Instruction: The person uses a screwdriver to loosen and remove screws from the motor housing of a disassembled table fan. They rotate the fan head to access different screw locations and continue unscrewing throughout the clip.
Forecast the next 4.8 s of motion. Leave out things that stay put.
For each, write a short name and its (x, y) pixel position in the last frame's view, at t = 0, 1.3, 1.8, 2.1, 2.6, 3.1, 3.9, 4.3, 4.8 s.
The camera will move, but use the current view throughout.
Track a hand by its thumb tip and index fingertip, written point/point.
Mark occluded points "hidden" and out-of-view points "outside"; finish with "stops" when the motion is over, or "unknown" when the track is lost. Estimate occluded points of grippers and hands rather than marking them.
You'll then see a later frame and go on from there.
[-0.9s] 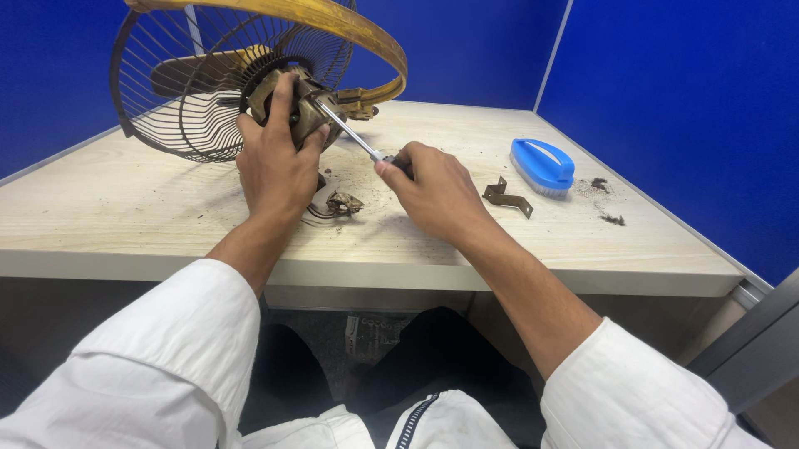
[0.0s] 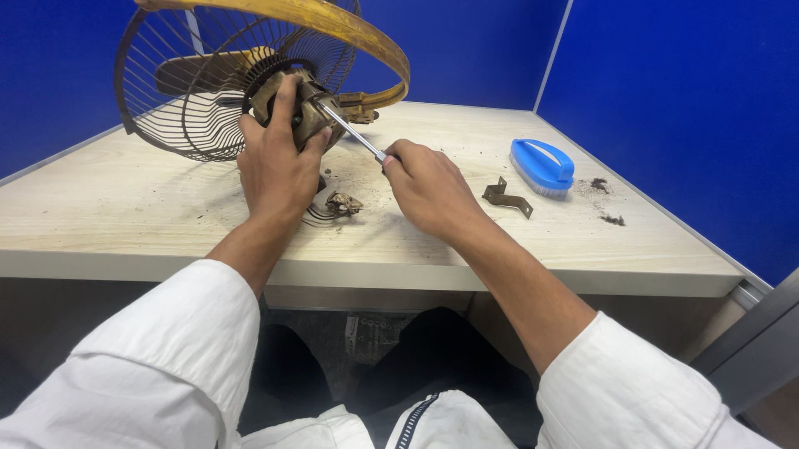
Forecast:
right hand: (383, 159)/(388, 171) (381, 160)/(385, 185) (371, 187)/(390, 175) (374, 190)/(392, 179) (368, 181)/(390, 177) (366, 181)/(388, 177) (382, 177)/(407, 198) (379, 176)/(380, 149) (391, 172)/(392, 165)

